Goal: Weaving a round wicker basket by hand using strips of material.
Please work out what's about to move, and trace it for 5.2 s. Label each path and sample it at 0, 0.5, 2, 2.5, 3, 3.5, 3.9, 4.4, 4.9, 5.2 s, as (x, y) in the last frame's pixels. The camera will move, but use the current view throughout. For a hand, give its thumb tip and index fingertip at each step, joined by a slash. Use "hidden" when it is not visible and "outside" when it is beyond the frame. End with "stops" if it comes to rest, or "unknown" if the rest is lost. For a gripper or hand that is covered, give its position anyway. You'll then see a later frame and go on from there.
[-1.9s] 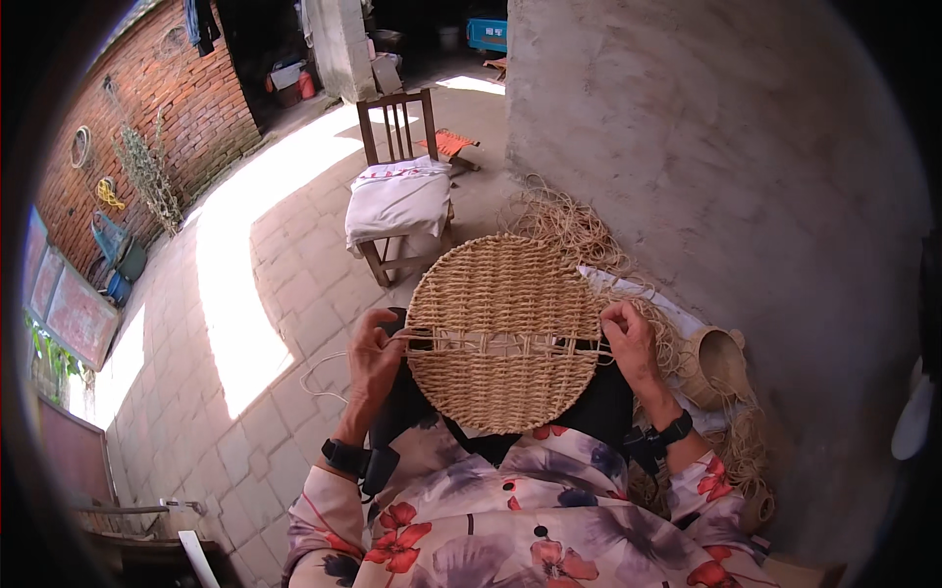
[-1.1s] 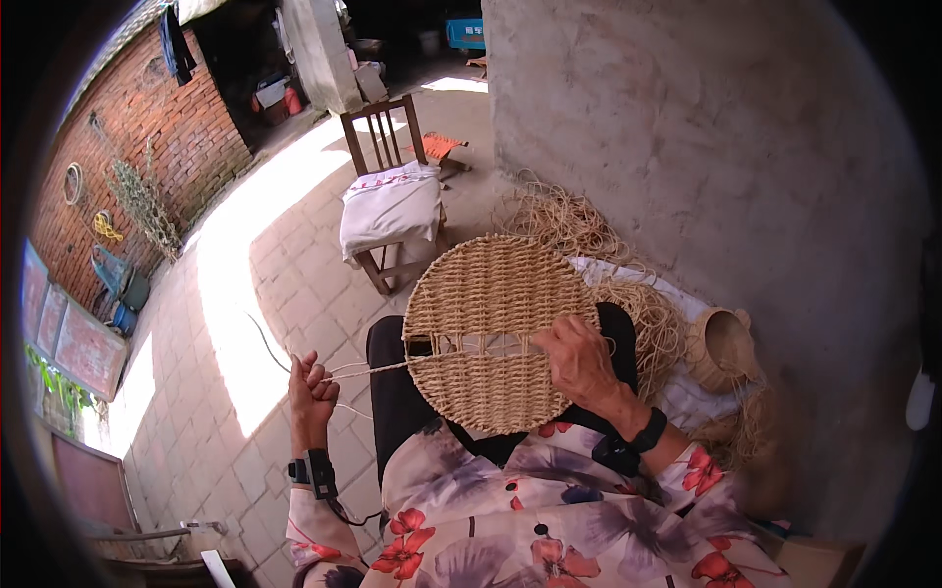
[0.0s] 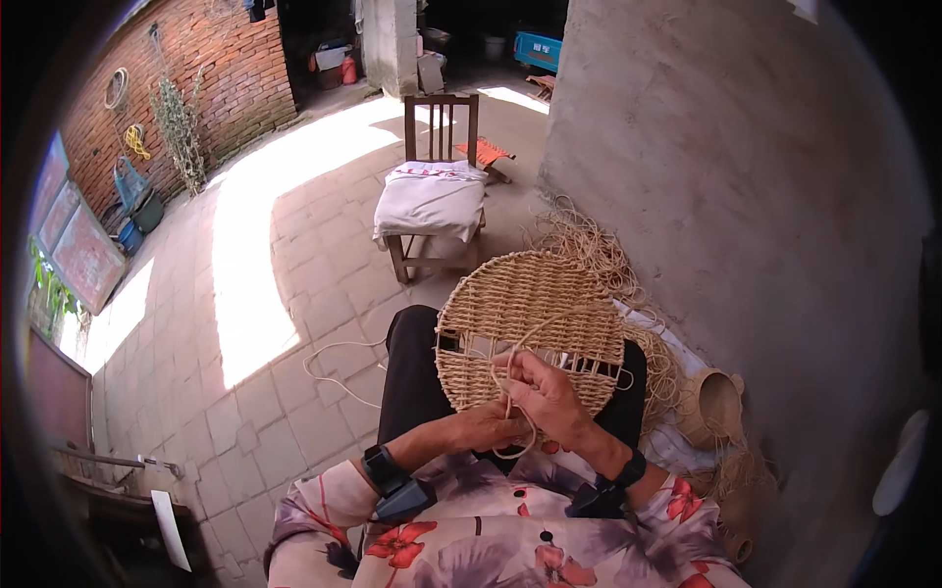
short twisted straw cord: (511, 367) (519, 405) (377, 363) (450, 352) (449, 346) (453, 344) (423, 340) (458, 347) (549, 364) (465, 205)
left hand: (522, 418)/(522, 433) (492, 472)/(493, 469) (225, 357)/(226, 339) (434, 350)/(432, 343) (448, 350)/(445, 347) (450, 345)/(450, 358) (439, 345)/(439, 353) (443, 346)/(445, 348) (462, 347)/(451, 346) (443, 335)/(446, 346)
right hand: (502, 388)/(496, 369) (556, 305)/(536, 300) (575, 338)/(574, 336) (514, 364)/(504, 354) (515, 365)/(506, 354) (472, 349)/(470, 344) (443, 345)/(451, 341) (480, 359)/(481, 350) (617, 369)/(593, 376) (696, 295)/(654, 281)

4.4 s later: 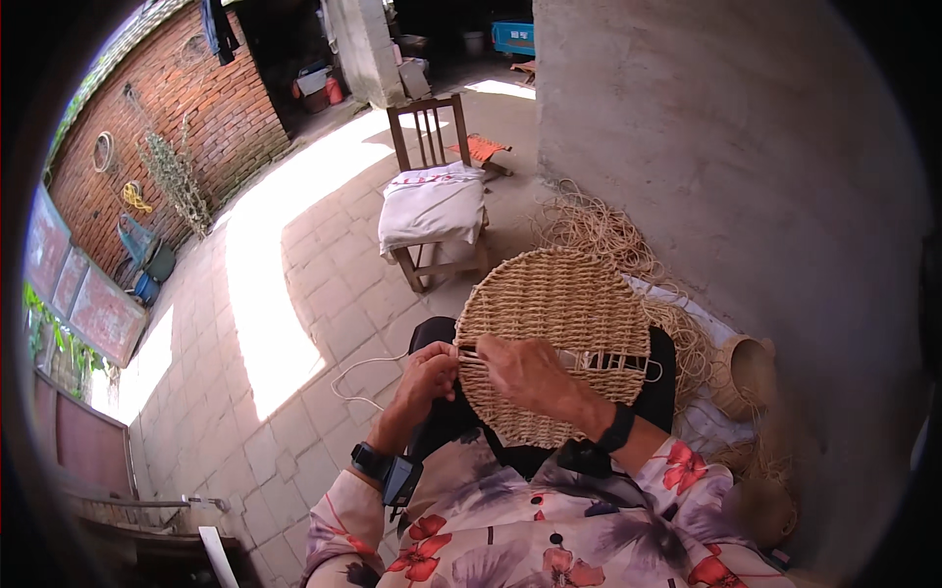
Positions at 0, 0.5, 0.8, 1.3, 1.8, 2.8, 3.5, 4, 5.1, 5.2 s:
short twisted straw cord: (468, 357) (560, 364) (455, 212) (521, 363) (469, 351) (544, 352) (541, 336) (523, 348) (536, 387) (535, 387)
left hand: (454, 357)/(457, 360) (473, 356)/(464, 355) (454, 346)/(459, 356) (447, 349)/(446, 353) (455, 351)/(452, 338) (447, 373)/(466, 363) (471, 387)/(468, 364) (488, 364)/(485, 363) (495, 368)/(495, 355) (498, 368)/(498, 354)
right hand: (491, 366)/(492, 358) (626, 364)/(604, 374) (701, 274)/(654, 265) (604, 354)/(586, 363) (488, 362)/(484, 354) (523, 400)/(512, 390) (518, 353)/(511, 376) (528, 336)/(522, 347) (505, 363)/(506, 350) (507, 363)/(507, 348)

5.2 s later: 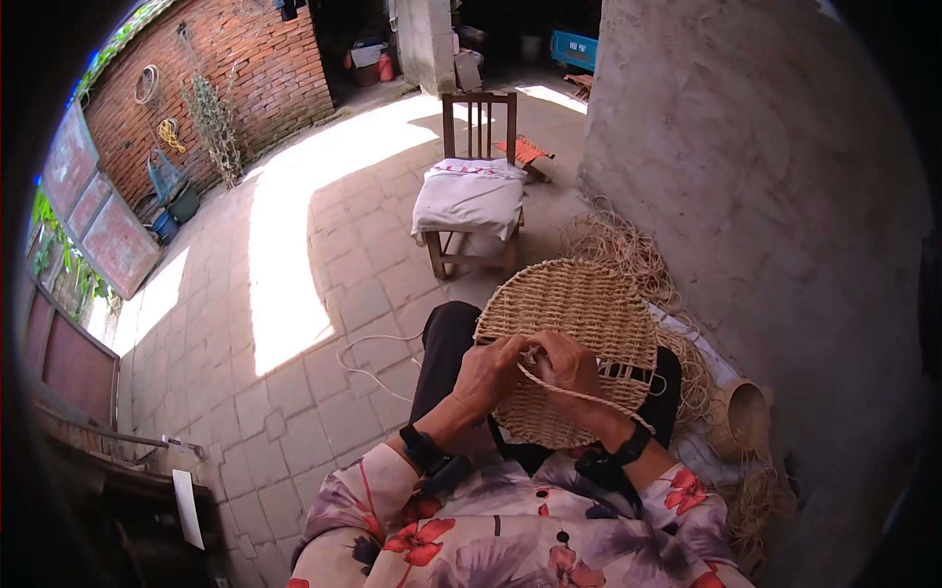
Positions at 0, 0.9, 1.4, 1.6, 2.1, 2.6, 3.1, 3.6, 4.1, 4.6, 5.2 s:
short twisted straw cord: (552, 388) (497, 360) (593, 374) (653, 353) (580, 364) (609, 337) (567, 408) (511, 360) (570, 353) (596, 356) (594, 362)
left hand: (519, 363)/(522, 349) (448, 340)/(456, 318) (509, 364)/(517, 353) (548, 368)/(551, 361) (553, 373)/(557, 362) (555, 374)/(558, 360) (555, 364)/(557, 358) (551, 368)/(557, 348) (533, 319)/(539, 299) (580, 357)/(579, 352) (575, 370)/(588, 359)
right hand: (531, 359)/(533, 344) (555, 366)/(549, 344) (649, 350)/(627, 365) (656, 346)/(631, 358) (588, 365)/(587, 360) (572, 356)/(568, 348) (577, 363)/(575, 350) (577, 369)/(563, 330) (589, 366)/(586, 352) (610, 365)/(612, 359) (606, 372)/(608, 368)

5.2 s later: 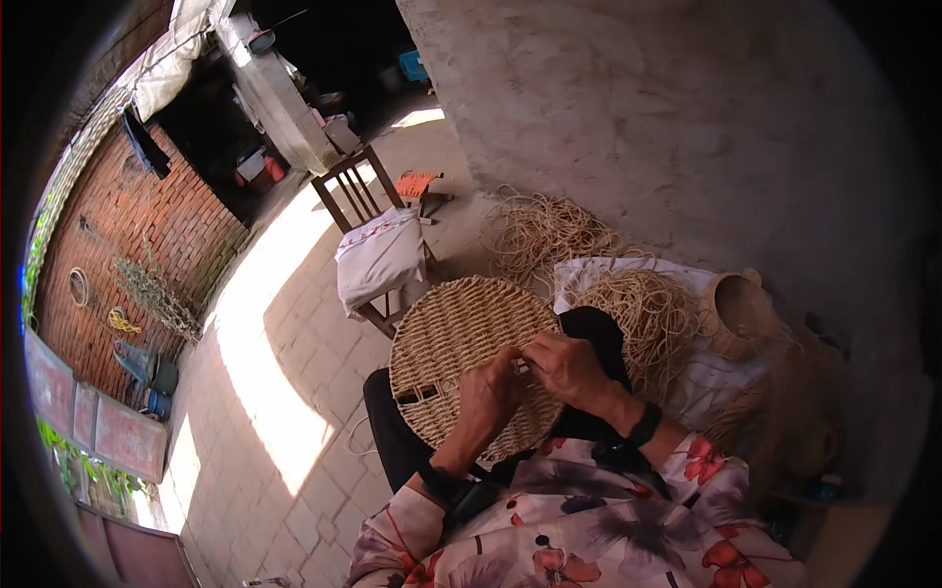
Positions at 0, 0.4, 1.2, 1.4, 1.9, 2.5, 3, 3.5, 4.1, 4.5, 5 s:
short twisted straw cord: (521, 360) (508, 354) (555, 346) (561, 342) (563, 349) (555, 349) (580, 348) (595, 349) (560, 352) (541, 356) (548, 362)
left hand: (509, 375)/(516, 359) (506, 373)/(512, 347) (536, 355)/(533, 350) (539, 360)/(539, 359) (551, 363)/(558, 339) (562, 372)/(561, 343) (475, 397)/(468, 384) (507, 389)/(509, 374) (535, 375)/(535, 368) stops
right hand: (535, 364)/(534, 360) (529, 365)/(530, 359) (583, 320)/(576, 322) (590, 325)/(584, 330) (577, 358)/(579, 353) (572, 362)/(573, 358) (607, 322)/(608, 320) (634, 314)/(619, 320) (571, 354)/(576, 353) (553, 361)/(558, 358) (553, 359)/(550, 369)

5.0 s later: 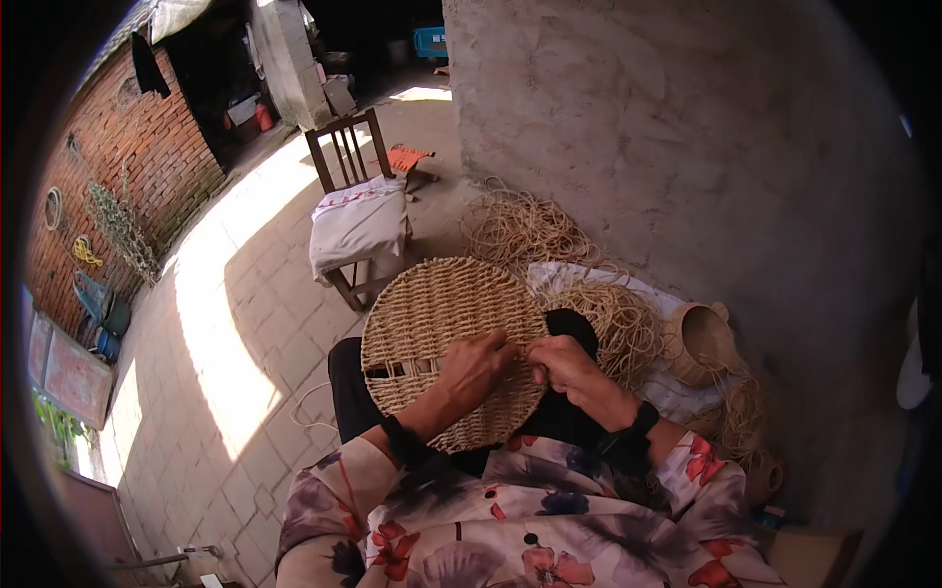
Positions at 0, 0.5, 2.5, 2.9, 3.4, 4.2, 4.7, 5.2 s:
short twisted straw cord: (524, 357) (543, 345) (484, 364) (466, 370) (490, 360) hidden hidden hidden
long twisted straw cord: hidden hidden hidden hidden hidden hidden (586, 405) (627, 359)
left hand: (506, 364)/(508, 355) (512, 362)/(504, 351) (447, 375)/(445, 369) (453, 376)/(451, 367) (464, 372)/(466, 364) (452, 381)/(452, 373) (446, 385)/(443, 378) (453, 404)/(452, 398)
right hand: (530, 355)/(526, 364) (566, 340)/(570, 336) (523, 359)/(516, 354) (484, 369)/(484, 365) (522, 357)/(521, 346) (612, 417)/(609, 421) (589, 403)/(594, 404) (624, 359)/(622, 368)

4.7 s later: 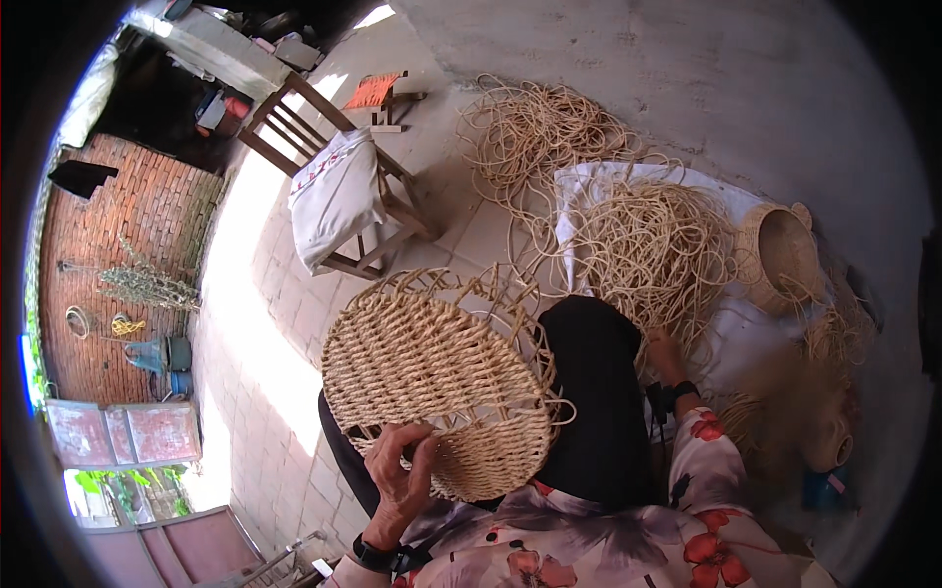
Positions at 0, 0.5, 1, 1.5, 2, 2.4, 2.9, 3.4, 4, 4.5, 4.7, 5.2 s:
round woven wicker basket: (437, 391) (432, 404) (422, 418) stops
long twisted straw cord: (645, 341) (684, 315) (568, 435) (419, 434) (349, 408) (386, 399) (422, 459) (368, 427) (338, 465) (379, 439) (333, 466) (330, 468)
left hand: (428, 438)/(421, 433) (436, 466)/(432, 462) (477, 477)/(493, 486) (267, 455)/(284, 465) (216, 447)/(231, 454) (210, 451)/(222, 447) (391, 494)/(384, 428) (287, 447)/(300, 445) (387, 476)/(363, 434) (366, 462)/(383, 458) (310, 461)/(323, 461) (278, 475)/(282, 473)
right hand: (647, 339)/(654, 338) (680, 319)/(679, 325) (496, 501)/(487, 492) (662, 337)/(664, 337) (755, 213)/(742, 197) (792, 198)/(783, 193) (483, 424)/(455, 408) (576, 356)/(565, 348) (531, 396)/(519, 388) (547, 426)/(549, 416) (552, 436)/(556, 428) (528, 420)/(530, 416)

